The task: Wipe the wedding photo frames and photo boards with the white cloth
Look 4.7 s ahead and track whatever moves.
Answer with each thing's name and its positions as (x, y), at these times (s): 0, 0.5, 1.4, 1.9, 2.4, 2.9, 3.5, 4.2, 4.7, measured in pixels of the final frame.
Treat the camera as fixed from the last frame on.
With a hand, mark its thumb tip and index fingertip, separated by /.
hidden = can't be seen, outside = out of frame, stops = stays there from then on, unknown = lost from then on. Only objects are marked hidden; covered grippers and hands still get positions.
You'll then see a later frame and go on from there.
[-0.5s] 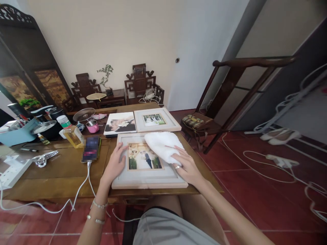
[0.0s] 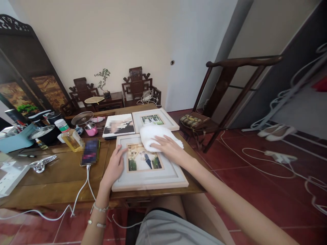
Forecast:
white fluffy cloth: (158, 138) (171, 166) (166, 162) (161, 149) (162, 145) (170, 166) (155, 135) (163, 161) (157, 145)
right hand: (168, 148)/(150, 146) (189, 187)/(159, 178) (181, 182)/(152, 174) (171, 166)/(150, 162) (170, 160)/(152, 153) (185, 186)/(158, 182) (158, 148)/(143, 142) (174, 182)/(149, 175) (164, 160)/(146, 157)

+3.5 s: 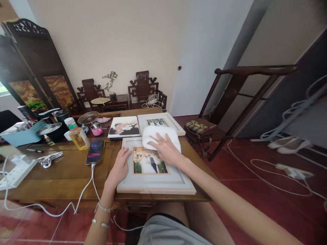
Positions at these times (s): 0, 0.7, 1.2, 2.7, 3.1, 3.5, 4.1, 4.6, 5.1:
white fluffy cloth: (161, 138) (169, 165) (163, 148) (164, 141) (165, 160) (159, 168) (154, 159) (155, 159) (154, 169)
right hand: (164, 152)/(148, 145) (179, 187)/(154, 178) (170, 164)/(151, 160) (169, 156)/(152, 148) (174, 177)/(151, 174) (171, 190)/(145, 183) (163, 174)/(142, 174) (157, 177)/(139, 169) (160, 188)/(141, 187)

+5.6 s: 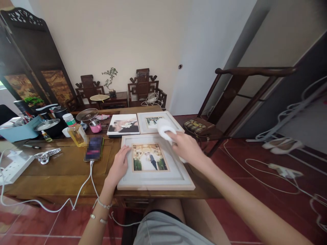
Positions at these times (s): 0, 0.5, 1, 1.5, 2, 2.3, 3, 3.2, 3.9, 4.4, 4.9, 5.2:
white fluffy cloth: (168, 131) (145, 137) (178, 151) (175, 150) (174, 153) (182, 178) (171, 153) (180, 174) (168, 138) (178, 172) (168, 138) (177, 164)
right hand: (178, 144)/(165, 134) (149, 146)/(139, 146) (186, 164)/(169, 164) (174, 162)/(159, 153) (177, 167)/(161, 163) (191, 200)/(164, 189) (176, 169)/(158, 164) (190, 194)/(164, 187) (170, 151)/(156, 146) (191, 196)/(165, 188) (169, 152)/(156, 146) (188, 185)/(165, 180)

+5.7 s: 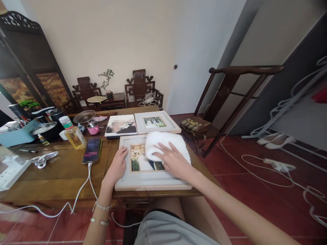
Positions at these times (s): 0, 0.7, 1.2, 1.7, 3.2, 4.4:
white fluffy cloth: (167, 148) (172, 179) (157, 136) (163, 189) (164, 145) (141, 146)
left hand: (123, 159)/(130, 150) (124, 159)/(130, 150) (123, 159)/(130, 150) (124, 159)/(130, 150) (123, 159)/(129, 150) (126, 152)/(127, 143)
right hand: (168, 162)/(152, 154) (183, 196)/(162, 196) (159, 150)/(146, 145) (179, 210)/(152, 212) (169, 157)/(152, 153) (140, 162)/(128, 158)

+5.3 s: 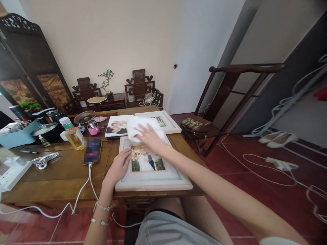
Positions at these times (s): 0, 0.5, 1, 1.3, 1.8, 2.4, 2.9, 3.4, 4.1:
white fluffy cloth: (145, 129) (160, 136) (192, 175) (173, 174) (175, 171) (150, 172) (146, 162) (165, 155) (149, 139)
left hand: (130, 158)/(134, 151) (124, 161)/(133, 151) (123, 161)/(132, 151) (123, 161)/(131, 151) (123, 160)/(132, 152) (126, 158)/(132, 150) (126, 153)/(129, 147) (126, 160)/(134, 150) (123, 162)/(134, 153)
right hand: (145, 141)/(134, 138) (163, 142)/(154, 146) (195, 193)/(177, 194) (174, 194)/(157, 191) (181, 192)/(161, 188) (148, 193)/(135, 188) (142, 187)/(129, 178) (178, 174)/(157, 170) (149, 149)/(139, 148)

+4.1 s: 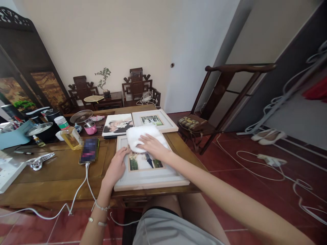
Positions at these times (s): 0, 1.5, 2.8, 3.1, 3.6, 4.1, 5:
white fluffy cloth: (146, 138) (185, 170) (162, 171) (158, 173) (163, 137) (174, 165) (165, 156)
right hand: (145, 148)/(136, 147) (192, 186)/(170, 181) (159, 188)/(148, 188) (159, 192)/(144, 189) (166, 147)/(152, 144) (178, 177)/(165, 183) (171, 170)/(153, 170)

